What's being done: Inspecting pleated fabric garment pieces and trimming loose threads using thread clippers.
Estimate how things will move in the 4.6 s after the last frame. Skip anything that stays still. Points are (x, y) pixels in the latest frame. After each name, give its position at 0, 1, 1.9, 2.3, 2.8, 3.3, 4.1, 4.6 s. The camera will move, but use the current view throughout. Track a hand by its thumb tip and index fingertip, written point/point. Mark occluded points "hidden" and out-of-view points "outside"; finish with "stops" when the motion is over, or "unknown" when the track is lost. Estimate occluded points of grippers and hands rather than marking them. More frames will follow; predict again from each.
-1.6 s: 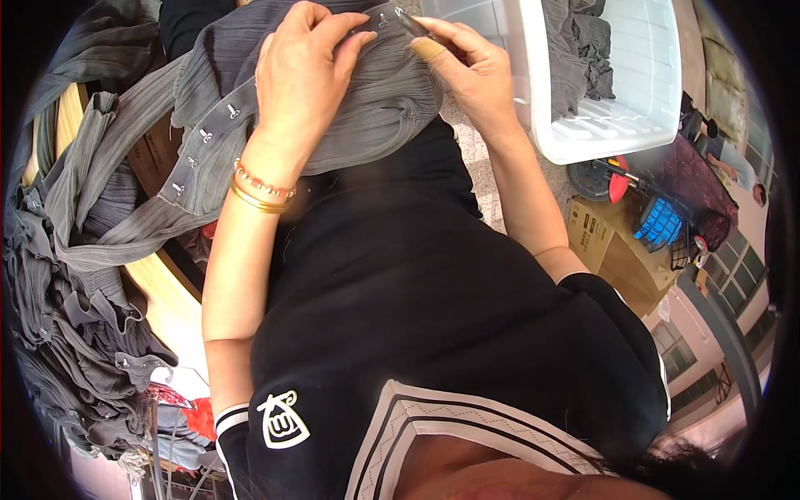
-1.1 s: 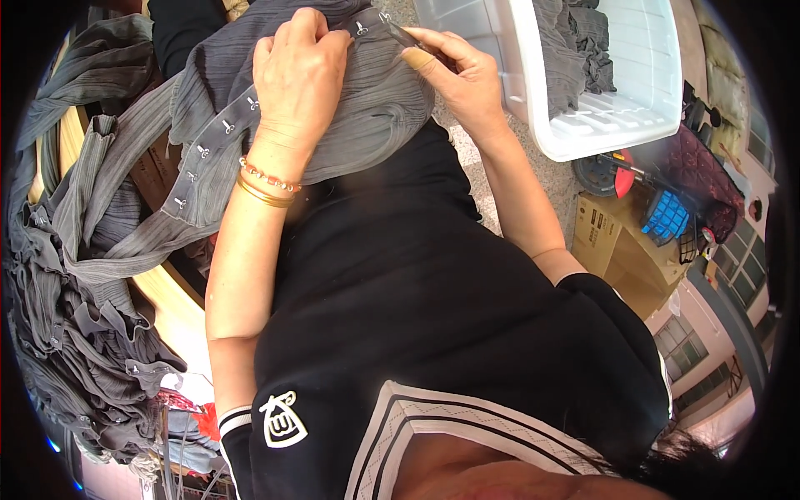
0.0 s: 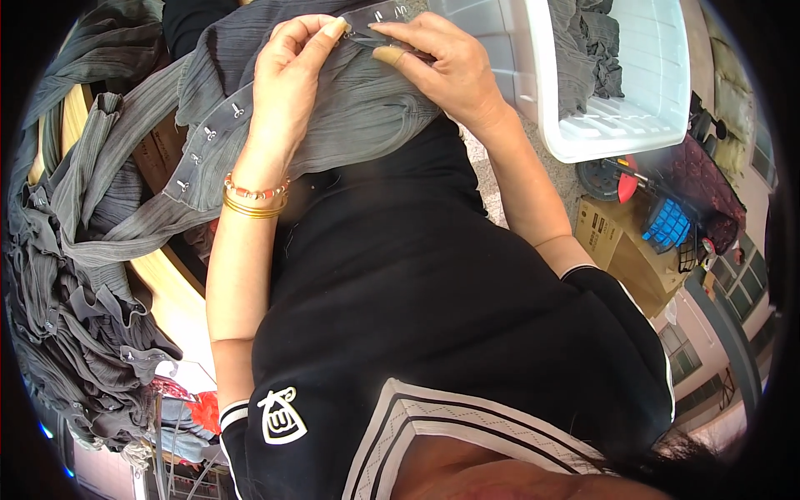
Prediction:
gray pleated garment with hooks: (344, 94) (310, 104) (257, 140) (283, 130) (284, 131) (275, 138) (307, 114) (329, 105)
thread clippers: (381, 43) (377, 18) (332, 117) (340, 126) (343, 98) (297, 92) (359, 70) (388, 62)
left hand: (334, 25)/(342, 25) (266, 91)/(266, 96) (211, 118)/(206, 104) (268, 96)/(255, 87) (265, 103)/(256, 99) (260, 113)/(248, 111) (292, 81)/(276, 73) (312, 59)/(296, 57)
right hand: (383, 54)/(379, 26) (380, 35)/(372, 9) (324, 132)/(303, 112) (328, 145)/(312, 127) (326, 121)/(313, 95) (299, 101)/(289, 77) (356, 84)/(348, 62) (363, 77)/(358, 49)

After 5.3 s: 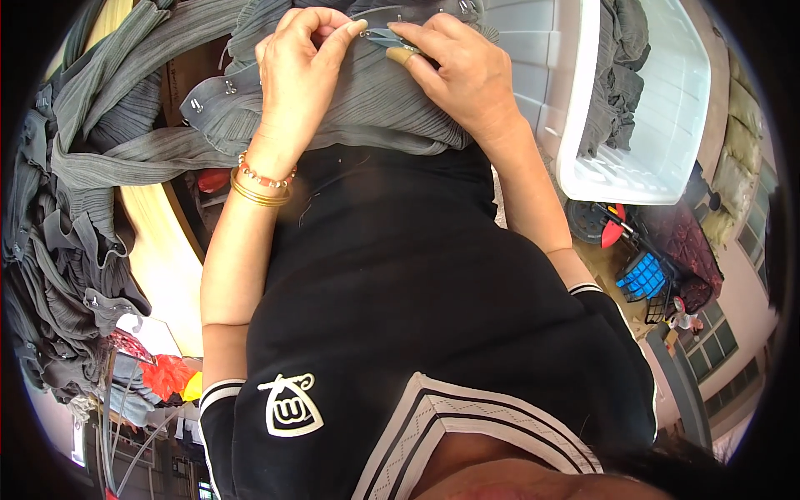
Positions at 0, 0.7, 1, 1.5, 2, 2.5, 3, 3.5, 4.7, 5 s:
gray pleated garment with hooks: (360, 87) (356, 88) (364, 86) (397, 83) (394, 82) (388, 86) (361, 86) (338, 86) (339, 92) (340, 93)
thread clippers: (395, 41) (391, 37) (395, 43) (469, 63) (471, 65) (479, 61) (463, 71) (420, 61) (401, 62) (403, 59)
left hand: (353, 29)/(342, 27) (348, 24)/(342, 24) (355, 25)/(345, 25) (410, 28)/(398, 8) (405, 27)/(394, 18) (388, 16)/(376, 3) (338, 9)/(353, 11) (314, 22)/(328, 21) unknown
right hand: (396, 55)/(397, 34) (390, 50)/(391, 33) (396, 52)/(395, 35) (446, 72)/(451, 47) (439, 69)/(446, 42) (443, 59)/(451, 32) (427, 78)/(423, 40) (395, 77)/(393, 41) (389, 77)/(384, 37) (388, 78)/(382, 43)

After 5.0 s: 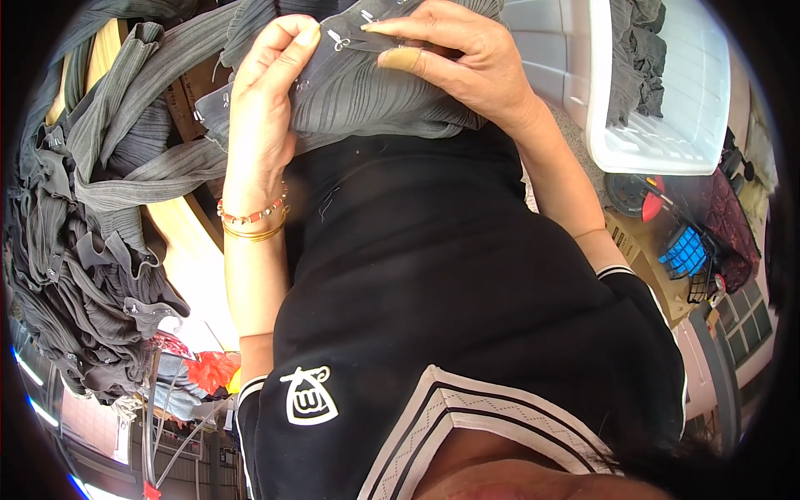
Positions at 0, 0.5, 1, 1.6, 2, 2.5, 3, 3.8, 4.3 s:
gray pleated garment with hooks: (340, 87) (341, 89) (342, 90) (369, 80) (389, 80) (380, 70) (376, 74) stops
thread clippers: (398, 44) (401, 44) (399, 42) (472, 38) (468, 41) (467, 42) (445, 42) (435, 38) (437, 35)
left hand: (305, 33)/(322, 28) (305, 34)/(324, 25) (302, 35)/(325, 22) (353, 40)/(370, 32) (395, 38)/(402, 38) (357, 18)/(374, 14) (347, 20)/(364, 13) (351, 20)/(371, 14) (355, 19)/(375, 14)
right hand: (386, 65)/(372, 31) (386, 70)/(368, 34) (385, 66)/(372, 34) (449, 54)/(435, 28) (453, 56)/(443, 27) (435, 55)/(428, 18) (424, 58)/(417, 26) (423, 55)/(413, 22) (421, 51)/(411, 24)

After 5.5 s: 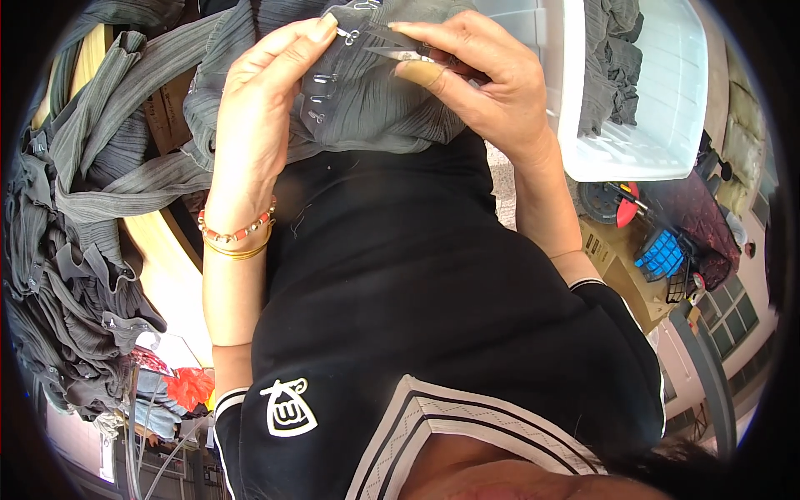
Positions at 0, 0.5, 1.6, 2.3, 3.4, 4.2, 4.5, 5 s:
gray pleated garment with hooks: (348, 87) (346, 90) (350, 96) (352, 94) (343, 89) (360, 100) (361, 101) (363, 90)
thread clippers: (412, 54) (408, 51) (411, 47) (408, 47) (412, 50) (409, 40) (437, 14) (523, 14)
left hand: (312, 35)/(337, 19) (319, 35)/(340, 19) (311, 38)/(333, 25) (315, 34)/(336, 21) (287, 46)/(307, 24) (354, 71)/(328, 47) (361, 72)/(328, 57) (355, 63)/(354, 32)
right hand: (404, 74)/(396, 31) (401, 69)/(397, 17) (404, 65)/(401, 24) (403, 65)/(393, 27) (392, 69)/(386, 14) (387, 54)/(389, 28) (386, 13)/outside (482, 15)/(483, 17)

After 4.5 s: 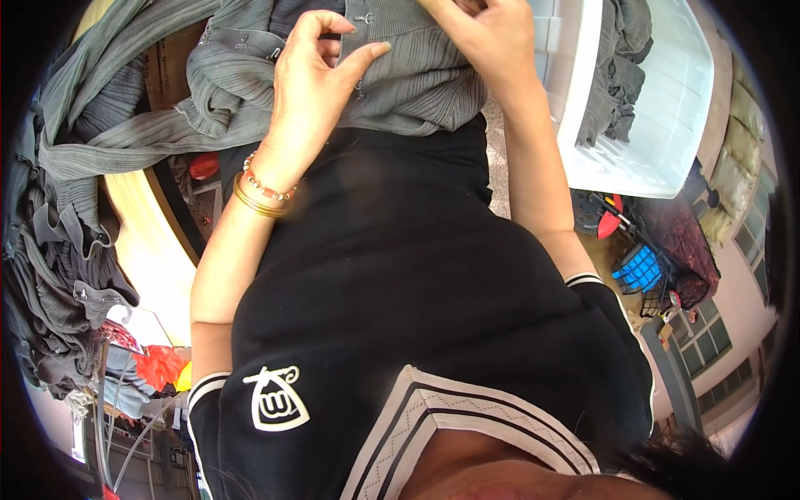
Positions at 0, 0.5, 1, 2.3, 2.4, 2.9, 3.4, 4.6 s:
gray pleated garment with hooks: (372, 77) (376, 67) (382, 75) (387, 84) (385, 84) (413, 82) (401, 74) (415, 86)
thread clippers: (468, 5) (549, 21) (503, 46) (503, 44) (505, 45) (502, 47) (505, 48) (505, 29)
left hand: (376, 50)/(346, 29) (374, 39)/(378, 9) (387, 43)/(388, 22) (394, 56)/(385, 39) (392, 56)/(384, 42) (428, 47)/(394, 37) (401, 14)/(384, 22) (434, 46)/(416, 26)
right hand: outside (509, 14)/(509, 16) (480, 51)/(480, 50) (479, 53)/(480, 51) (480, 53)/(481, 51) (479, 51)/(478, 48) (479, 51)/(479, 49) (461, 21)/(454, 23)

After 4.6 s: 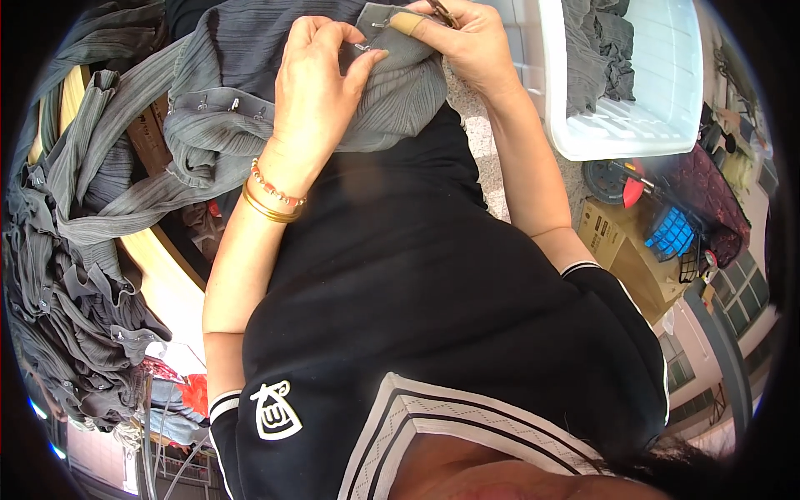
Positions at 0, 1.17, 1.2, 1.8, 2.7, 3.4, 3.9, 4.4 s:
thread clippers: (444, 14) (447, 6) (447, 6) (447, 8) (449, 7) (448, 31) (409, 25) (410, 20)
left hand: (379, 54)/(355, 40) (388, 46)/(369, 27) (386, 45)/(369, 27) (367, 38)/(351, 31) (375, 35)/(371, 24) (360, 38)/(361, 24) (367, 41)/(371, 30) (366, 42)/(372, 33)
right hand: (396, 21)/(392, 24) (406, 7)/(399, 11) (407, 6)/(399, 11) (407, 8)/(400, 14) (407, 15)/(396, 16) (425, 34)/(435, 5) (403, 38)/(410, 8) (405, 33)/(412, 7)

